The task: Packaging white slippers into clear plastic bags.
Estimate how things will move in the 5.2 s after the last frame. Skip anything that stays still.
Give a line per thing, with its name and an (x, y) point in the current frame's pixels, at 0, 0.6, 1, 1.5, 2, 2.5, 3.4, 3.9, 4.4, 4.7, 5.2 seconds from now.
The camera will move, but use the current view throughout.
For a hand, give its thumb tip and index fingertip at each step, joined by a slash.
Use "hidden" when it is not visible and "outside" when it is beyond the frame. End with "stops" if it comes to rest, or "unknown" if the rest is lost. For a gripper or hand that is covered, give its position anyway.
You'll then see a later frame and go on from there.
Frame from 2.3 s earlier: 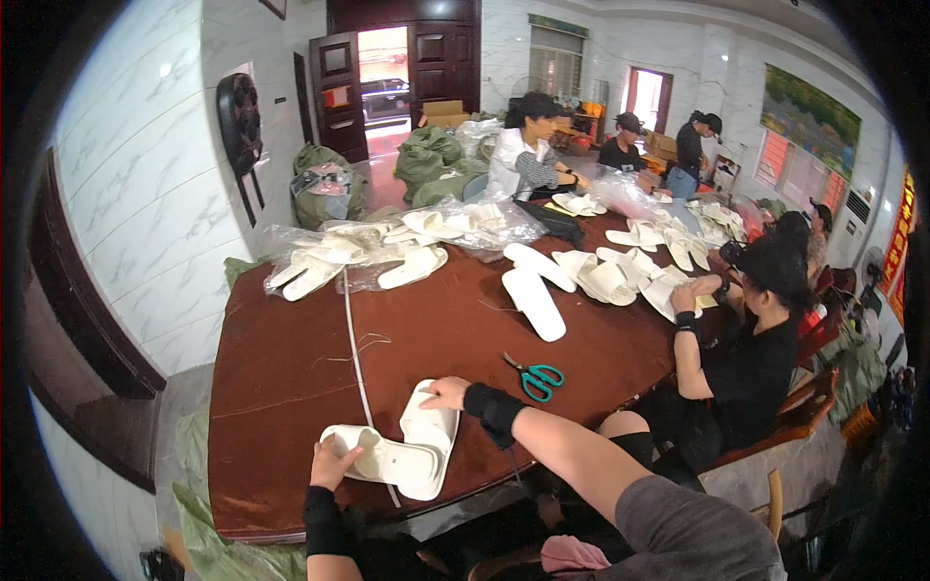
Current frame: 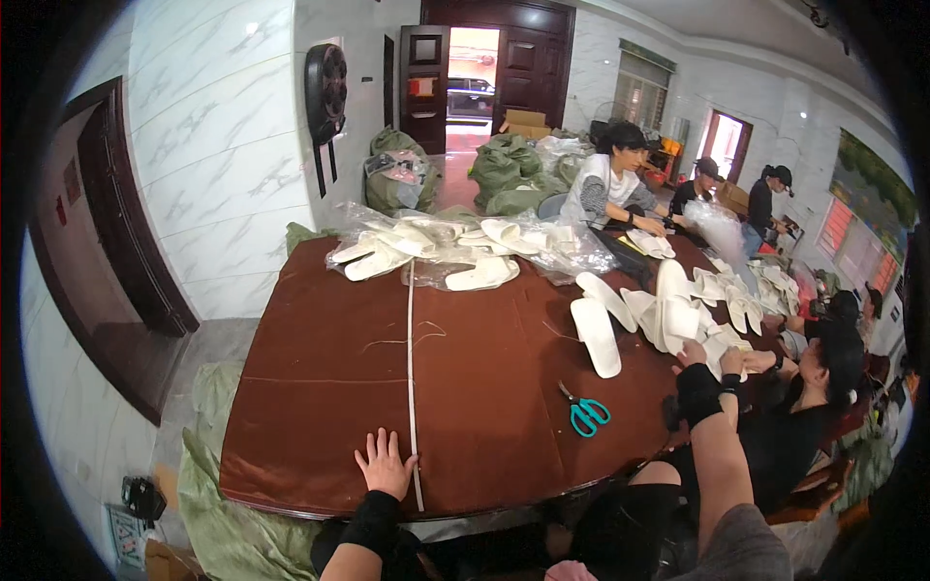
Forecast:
white slipper: (670, 302) (656, 315) (656, 315) (656, 315) (656, 315) (656, 315) hidden hidden hidden hidden hidden
clear plastic bag: (465, 272) (465, 272) (475, 270) (480, 328) (459, 428) (463, 428) (453, 420) (450, 406) (458, 420) (462, 428) (454, 433)
white slipper: hidden hidden (465, 254) (463, 319) (469, 395) (467, 396) (460, 404) stops
white slipper: (482, 273) (482, 273) (482, 273) (509, 340) (488, 453) (479, 454) (488, 448) stops
left hand: (416, 458)/(391, 434) (412, 429)/(391, 401) (416, 432)/(396, 404) (408, 426)/(390, 399) (383, 433)/(361, 414) (400, 436)/(377, 426) (380, 440)/(389, 445) (368, 433)/(395, 439) (386, 475)/(396, 457) (410, 464)/(416, 450) (398, 494)/(403, 476)
right hand: (684, 342)/(681, 343) (465, 313)/(461, 302) (453, 288)/(450, 275) (497, 388)/(486, 369) (572, 420)/(570, 400) (522, 434)/(529, 403) (534, 420)/(533, 397) (533, 429)/(527, 413) (507, 434)/(508, 414) (518, 431)/(521, 409) unknown

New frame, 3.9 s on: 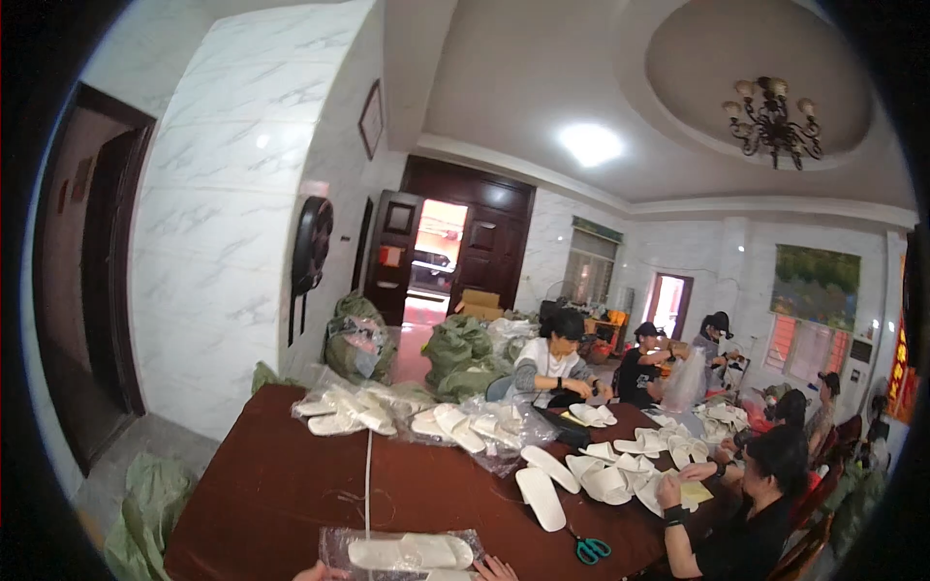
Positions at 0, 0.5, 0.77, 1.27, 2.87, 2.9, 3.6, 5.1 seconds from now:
clear plastic bag: (400, 556) (406, 569) (410, 576) (405, 580) outside outside outside outside
white slipper: (411, 552) (411, 552) (411, 552) (411, 552) (373, 571) (372, 574) (367, 548) (407, 560)
white slipper: (448, 575) (448, 575) (448, 575) (448, 575) outside outside (401, 576) outside
left hand: (323, 567)/(347, 578) outside outside outside outside/(383, 579) outside (370, 569)/(368, 561) (351, 575)/(346, 569)
right hand: (480, 580)/(473, 568) outside/(454, 569) outside/(466, 564) unknown

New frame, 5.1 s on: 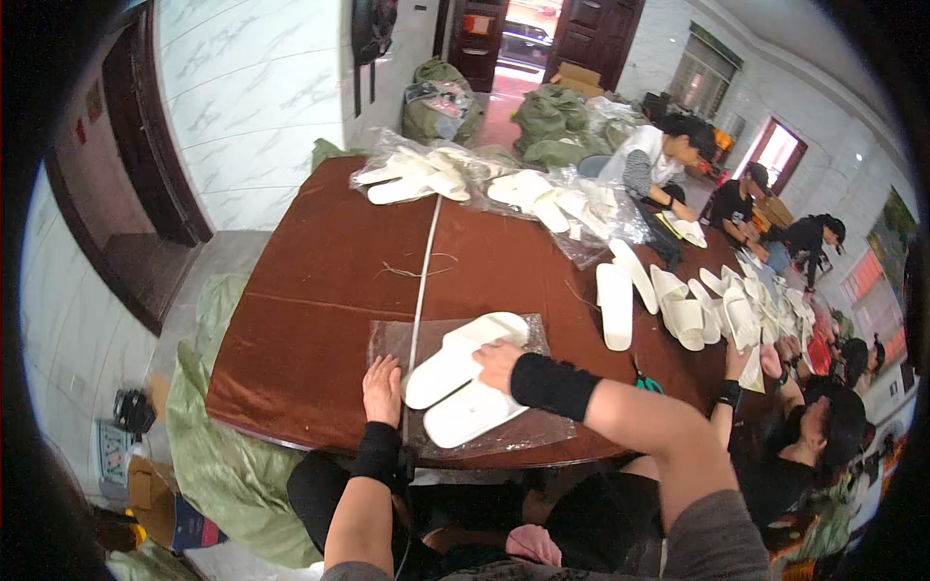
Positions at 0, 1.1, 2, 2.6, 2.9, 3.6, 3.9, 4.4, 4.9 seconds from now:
white slipper: (462, 359) (494, 245) stops
white slipper: (480, 405) (536, 286) stops
clear bag of white slippers: (541, 199) (549, 201) (525, 270) stops
clear plastic bag: (439, 170) (439, 170) (422, 166) (424, 193) (425, 186) (469, 399) stops
white slipper: hidden (432, 171) (419, 168) (433, 219) (429, 246) (444, 371) stops
white slipper: hidden (451, 182) (438, 176) (460, 228) (490, 237) (491, 397) stops
pink cloth: (533, 545) (533, 545) (533, 545) (533, 545) (533, 545) (533, 545) (533, 545) (534, 580) outside
left hand: (398, 372)/(395, 363) (409, 397)/(400, 373) (415, 391)/(405, 368) (418, 384)/(407, 364) (415, 379)/(404, 362) (410, 390)/(402, 363) (405, 387)/(399, 364) (385, 386)/(373, 361) (361, 417)/(360, 398)
right hand: (494, 378)/(499, 375) (527, 232)/(525, 228) (441, 200)/(438, 193) (455, 176)/(455, 176) (506, 157)/(499, 164) (544, 430)/(539, 428) (566, 570)/(566, 548) outside outside

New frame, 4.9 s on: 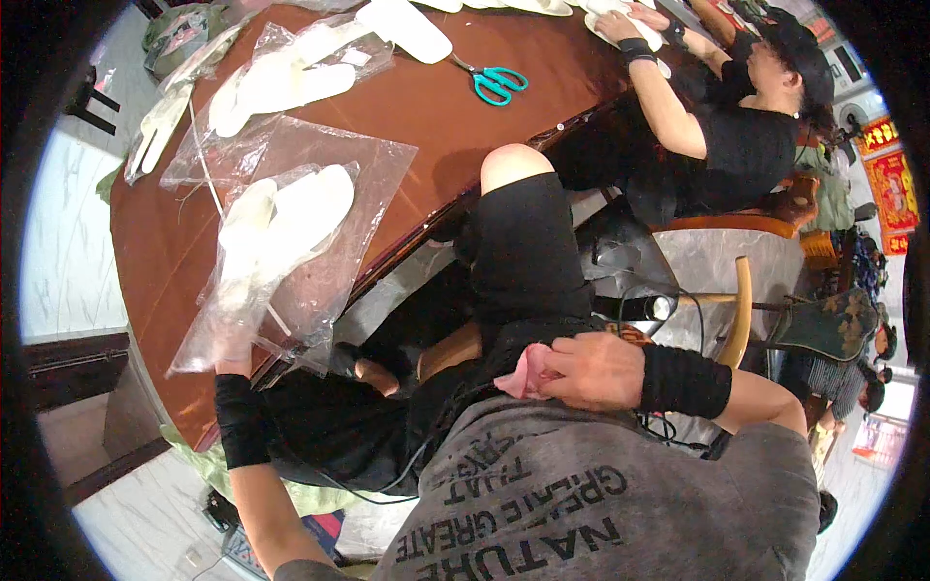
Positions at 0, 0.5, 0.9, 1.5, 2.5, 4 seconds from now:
clear plastic bag: (291, 240) (291, 240) (291, 240) (291, 240) (291, 240) (267, 256)
pink cloth: (529, 372) (519, 344) (532, 366) (567, 385) (558, 375) hidden
left hand: (262, 333)/(252, 319) (423, 369)/(422, 344) (516, 404)/(533, 393) (557, 412)/(583, 402) (551, 415)/(572, 405) (268, 308)/(267, 297)
right hand: (560, 396)/(547, 390) (589, 356)/(585, 320) (586, 347)/(574, 320) (597, 335)/(582, 321) (597, 325)/(582, 315) (450, 169)/(437, 168)

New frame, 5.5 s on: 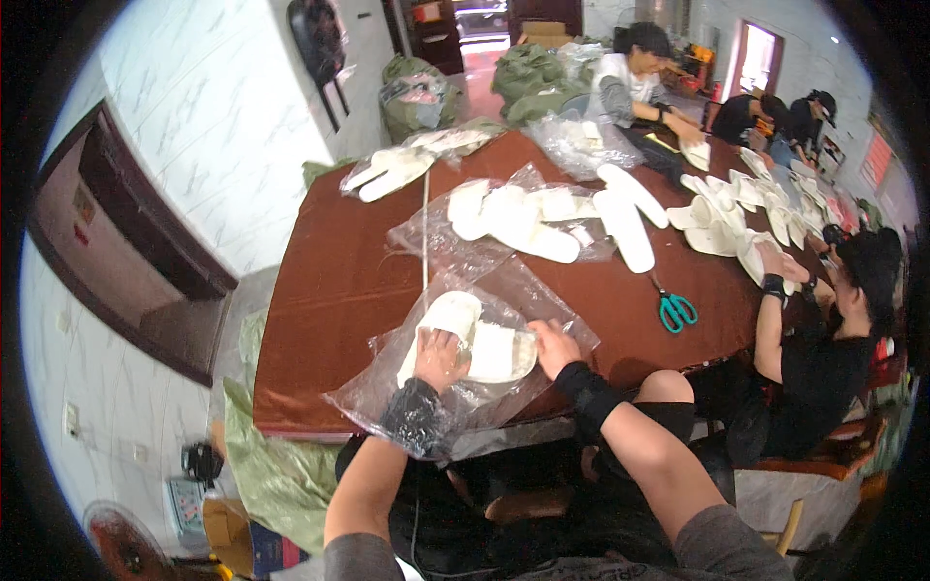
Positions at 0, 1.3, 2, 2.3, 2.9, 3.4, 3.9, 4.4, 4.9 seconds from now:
clear plastic bag: (462, 353) (441, 380) (463, 347) (476, 349) (462, 351) (481, 347) (471, 353) stops
white slipper: (439, 334) (408, 378) (392, 389) (285, 362) (303, 373) (306, 383) stops
white slipper: (494, 353) (462, 386) (455, 392) (327, 369) (321, 392) stops
left hand: (469, 360)/(459, 344) (408, 407)/(411, 391) (386, 415)/(385, 407) (287, 378)/(286, 380) (369, 371)/(349, 347) (429, 408)/(422, 382) (434, 402)/(425, 375) (445, 428)/(445, 431) (408, 438)/(410, 433)
right hand: (538, 342)/(535, 329) (501, 328)/(510, 330) (541, 290)/(546, 293) (558, 290)/(565, 294) (552, 299)/(559, 303) (553, 299)/(564, 301) (526, 338)/(524, 309) unknown

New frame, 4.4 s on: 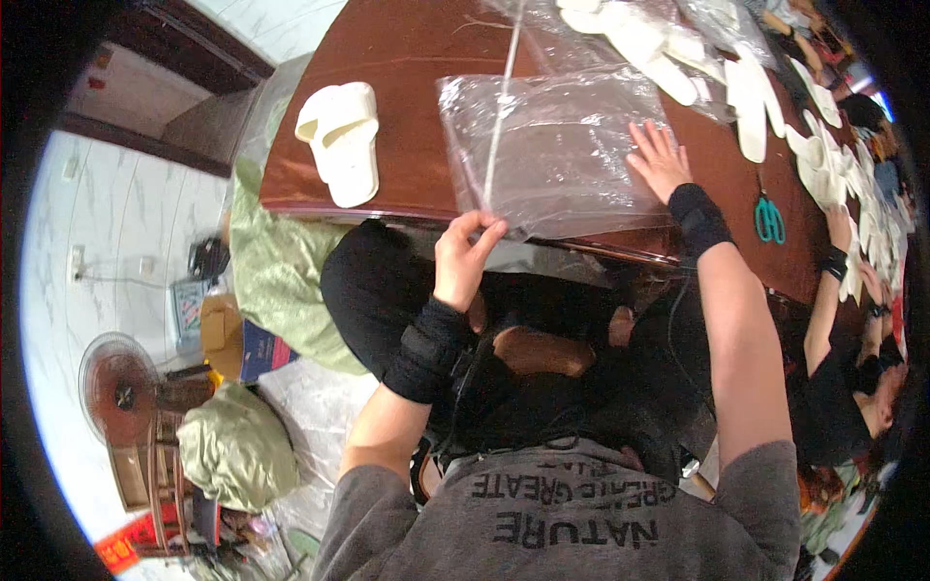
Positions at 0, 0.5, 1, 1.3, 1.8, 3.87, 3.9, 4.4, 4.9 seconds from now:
white slipper: (336, 141) (336, 141) (336, 141) (336, 141) (319, 141) (511, 168) (510, 170) (521, 156) (511, 167)
white slipper: (352, 151) (352, 151) (352, 151) (352, 151) (347, 142) (601, 169) stops
teal-handled scissors: (767, 215) (767, 215) (767, 215) (767, 215) (767, 215) (767, 215) (767, 215) (753, 209) (658, 206)
left hand: (498, 225)/(495, 229) (449, 225)/(452, 220) (543, 166)/(521, 125) (548, 165)/(523, 120) (326, 146)/(314, 131) (484, 181)/(474, 146) (485, 182)/(476, 146) (551, 172)/(569, 149) (538, 157)/(535, 149)

